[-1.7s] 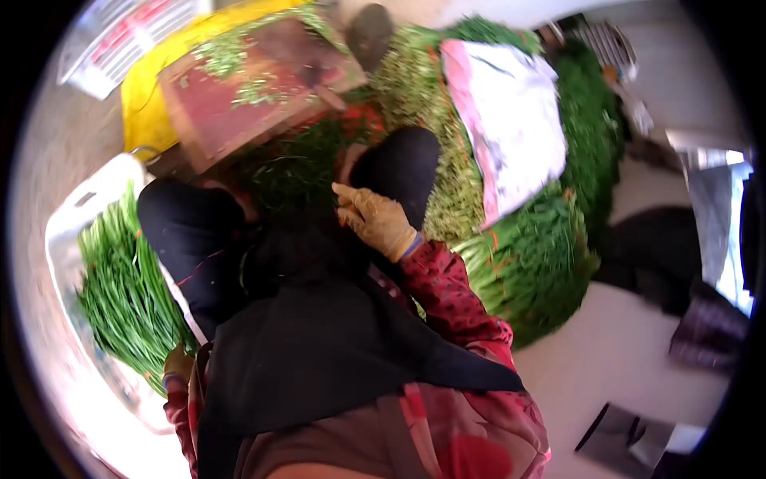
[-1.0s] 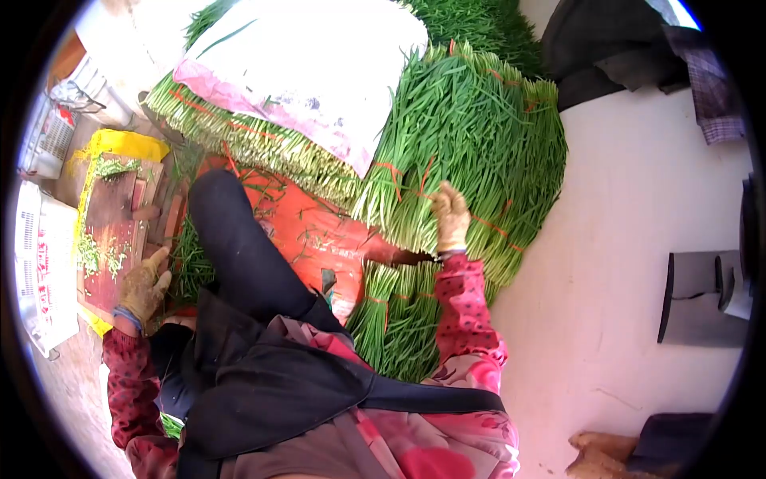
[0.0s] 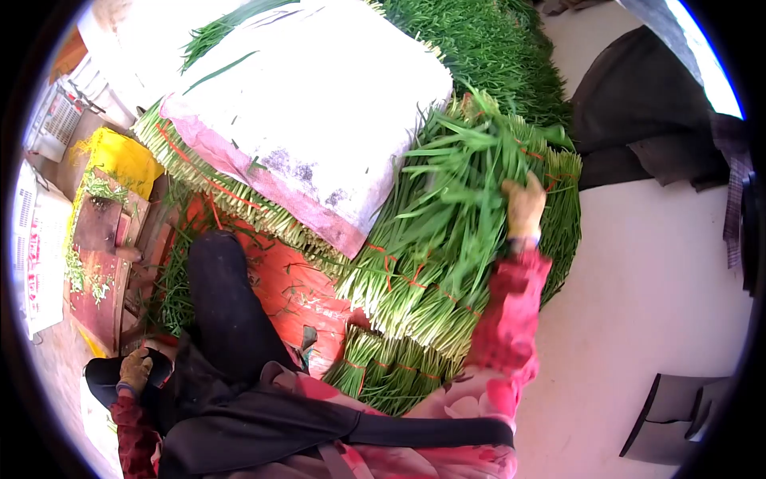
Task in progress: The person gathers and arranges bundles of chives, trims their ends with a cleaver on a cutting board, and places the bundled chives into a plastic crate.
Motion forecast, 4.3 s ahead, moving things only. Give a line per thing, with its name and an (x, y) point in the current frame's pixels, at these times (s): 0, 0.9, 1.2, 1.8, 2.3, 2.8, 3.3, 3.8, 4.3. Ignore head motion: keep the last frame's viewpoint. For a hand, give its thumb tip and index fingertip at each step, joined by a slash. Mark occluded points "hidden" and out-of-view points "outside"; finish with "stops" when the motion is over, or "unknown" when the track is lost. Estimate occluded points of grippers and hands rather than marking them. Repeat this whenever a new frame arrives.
bundle of chives tied with a red band: (473, 174) (400, 220) (250, 293) (114, 367) (114, 373) (103, 365) hidden (82, 355) (46, 302)
left hand: (147, 361)/(144, 353) (132, 335)/(122, 317) (163, 304)/(154, 223) (121, 352)/(116, 281) (116, 350)/(125, 283) (84, 335)/(90, 293) unknown
right hand: (501, 184)/(507, 175) (416, 184)/(439, 170) (279, 274)/(300, 201) (115, 329)/(77, 290) (57, 278)/(50, 270) (90, 342)/(72, 244) (151, 447)/(129, 416) (120, 397)/(120, 387) (103, 321)/(106, 318)

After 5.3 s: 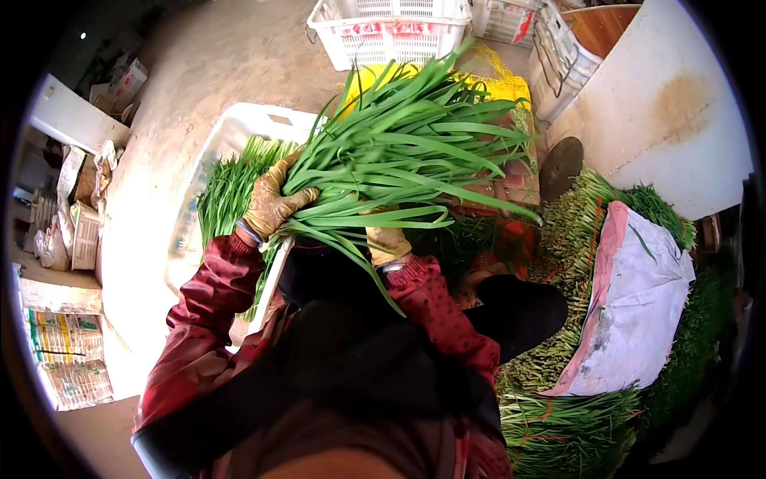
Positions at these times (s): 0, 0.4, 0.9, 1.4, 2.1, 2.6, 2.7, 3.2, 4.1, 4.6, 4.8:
bundle of chives tied with a red band: (389, 156) (354, 174) (362, 173) (362, 171) (359, 179) (359, 175) (362, 174) (365, 179) (373, 188) (371, 197) (371, 189)
left hand: (315, 191)/(303, 152) (288, 162)/(284, 149) (290, 162)/(275, 152) (287, 161)/(274, 151) (292, 159)/(273, 148) (291, 160)/(273, 150) (290, 161)/(272, 152) (290, 165)/(275, 158) (306, 173)/(291, 158) (311, 168)/(299, 153) (310, 165)/(299, 150)
right hand: (355, 212)/(350, 194) (343, 264)/(341, 246) (536, 181)/(535, 166) (537, 134)/(524, 134) (509, 211)/(493, 204) (379, 259)/(386, 254) (382, 255)/(385, 255) (524, 216)/(521, 200) (479, 189)/(495, 175) (471, 195)/(471, 182) (510, 176)/(493, 178)

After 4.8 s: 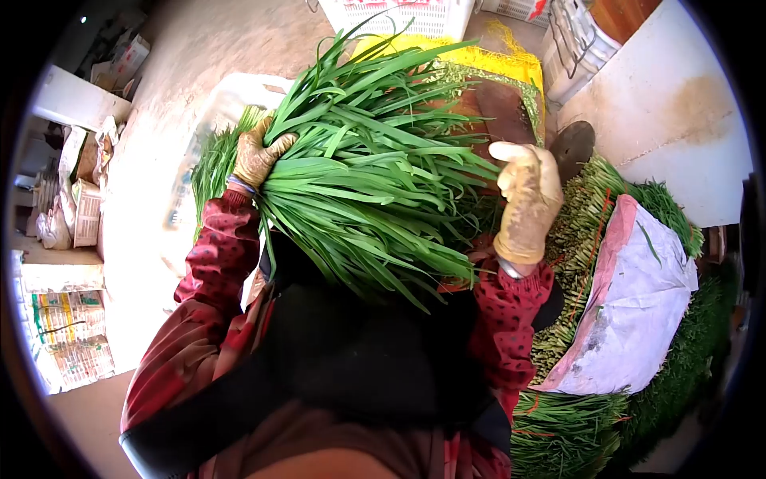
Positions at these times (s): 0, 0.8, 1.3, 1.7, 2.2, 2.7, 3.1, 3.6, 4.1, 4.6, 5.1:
bundle of chives tied with a red band: (359, 162) (350, 158) (351, 157) (316, 153) (333, 164) (344, 154) (342, 159) (324, 155) (301, 120) (327, 133) (319, 143)
left hand: (294, 136)/(285, 120) (292, 131)/(288, 115) (291, 127)/(293, 115) (285, 127)/(291, 119) (287, 121)/(294, 116) (292, 122)/(299, 118) (296, 126)/(296, 121) (245, 203)/(224, 150) (244, 165)/(251, 132) (256, 169)/(270, 148) (267, 155)/(269, 140)
right hand: (506, 155)/(488, 156) (373, 194)/(382, 178) (468, 238)/(477, 207) (325, 305)/(288, 268) (467, 116)/(459, 103) (469, 119)/(470, 95) (442, 108)/(424, 122) (458, 250)/(468, 225) (357, 210)/(372, 174) (347, 172)/(347, 153) (331, 236)/(331, 212)

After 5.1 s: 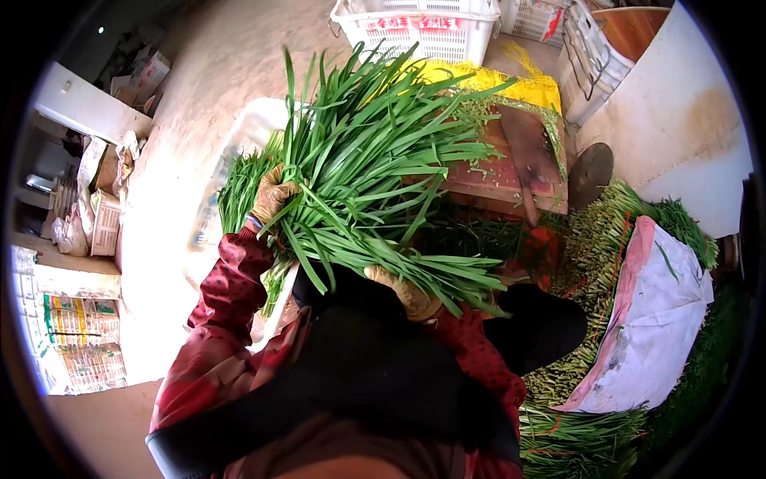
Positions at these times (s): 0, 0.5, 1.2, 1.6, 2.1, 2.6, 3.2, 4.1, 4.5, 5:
bundle of chives tied with a red band: (353, 174) (371, 175) (349, 186) (352, 190) (356, 191) (364, 192) (362, 188) (345, 222) (354, 226) (404, 200)
left hand: (301, 185)/(303, 170) (313, 185)/(308, 164) (289, 192)/(289, 171) (294, 190)/(290, 167) (298, 190)/(289, 167) (301, 191)/(288, 169) (305, 197)/(283, 173) (393, 226)/(409, 195) (303, 234)/(314, 230) (390, 191)/(398, 131)
right hand: (367, 267)/(367, 243) (455, 174)/(473, 133) (466, 222)/(463, 212) (439, 201)/(432, 191) (467, 197)/(470, 176) (478, 199)/(462, 205) (434, 193)/(428, 210) (415, 170)/(428, 115) (379, 236)/(399, 184) (405, 241)/(459, 168)

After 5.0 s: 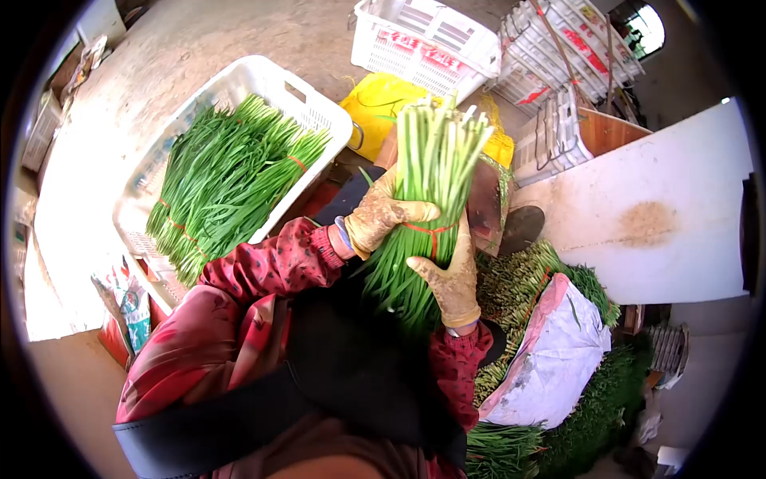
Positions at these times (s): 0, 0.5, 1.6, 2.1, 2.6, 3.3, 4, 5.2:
bundle of chives tied with a red band: (425, 222) (513, 294) (468, 255) (472, 270) (489, 228) (484, 225) (479, 97) (401, 139)
cleaver with a wooden handle: (485, 204) (485, 204) (485, 204) (485, 204) (485, 204) (485, 204) (485, 204) (521, 195)
left hand: (438, 217)/(439, 165) (445, 185)/(453, 151) (510, 227)/(525, 204) (513, 250)/(523, 217) (519, 209)/(532, 172) (510, 205)/(520, 176) (492, 129)/(526, 98) (429, 183)/(446, 144)
right hand: (413, 254)/(464, 208) (541, 306)/(541, 264) (557, 213)/(572, 201) (611, 223)/(606, 211) (483, 243)/(508, 214) (567, 218)/(571, 203) (465, 241)/(482, 231) (496, 234)/(497, 233)

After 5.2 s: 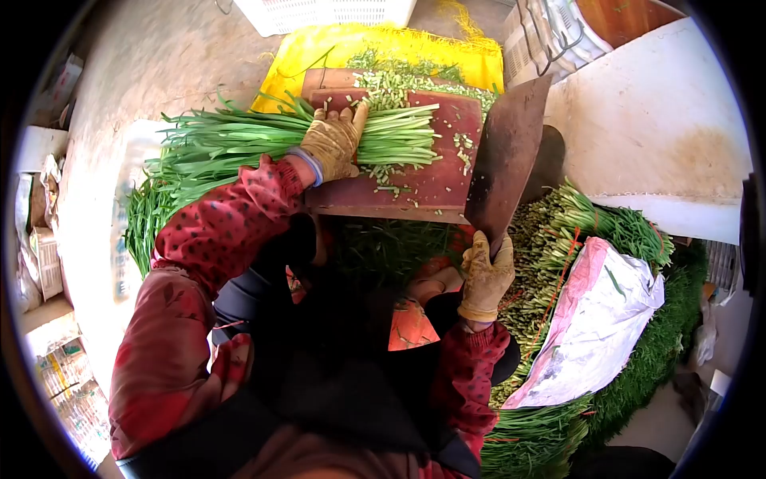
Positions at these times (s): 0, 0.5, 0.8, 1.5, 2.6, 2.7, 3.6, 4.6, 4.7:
bundle of chives tied with a red band: (293, 138) (300, 152) (299, 152) (300, 152) (305, 151) (309, 147) (302, 146) stops
cleaver with a wooden handle: (507, 158) (468, 137) (458, 121) (458, 121) (458, 121) (458, 121) (486, 160) (414, 110) (426, 115)
left hand: (361, 176)/(366, 107) (347, 164)/(359, 120) (348, 158)/(359, 120) (352, 179)/(355, 124) (353, 179)/(354, 125) (368, 178)/(367, 117) (389, 175)/(399, 112) (392, 156)/(391, 129) (394, 166)/(395, 122)
right hand: (478, 232)/(482, 225) (449, 188)/(466, 166) (416, 146)/(418, 134) (408, 154)/(408, 146) (435, 154)/(438, 139) (457, 159)/(474, 142) (460, 227)/(463, 222) (427, 185)/(439, 180) (432, 181)/(442, 181)

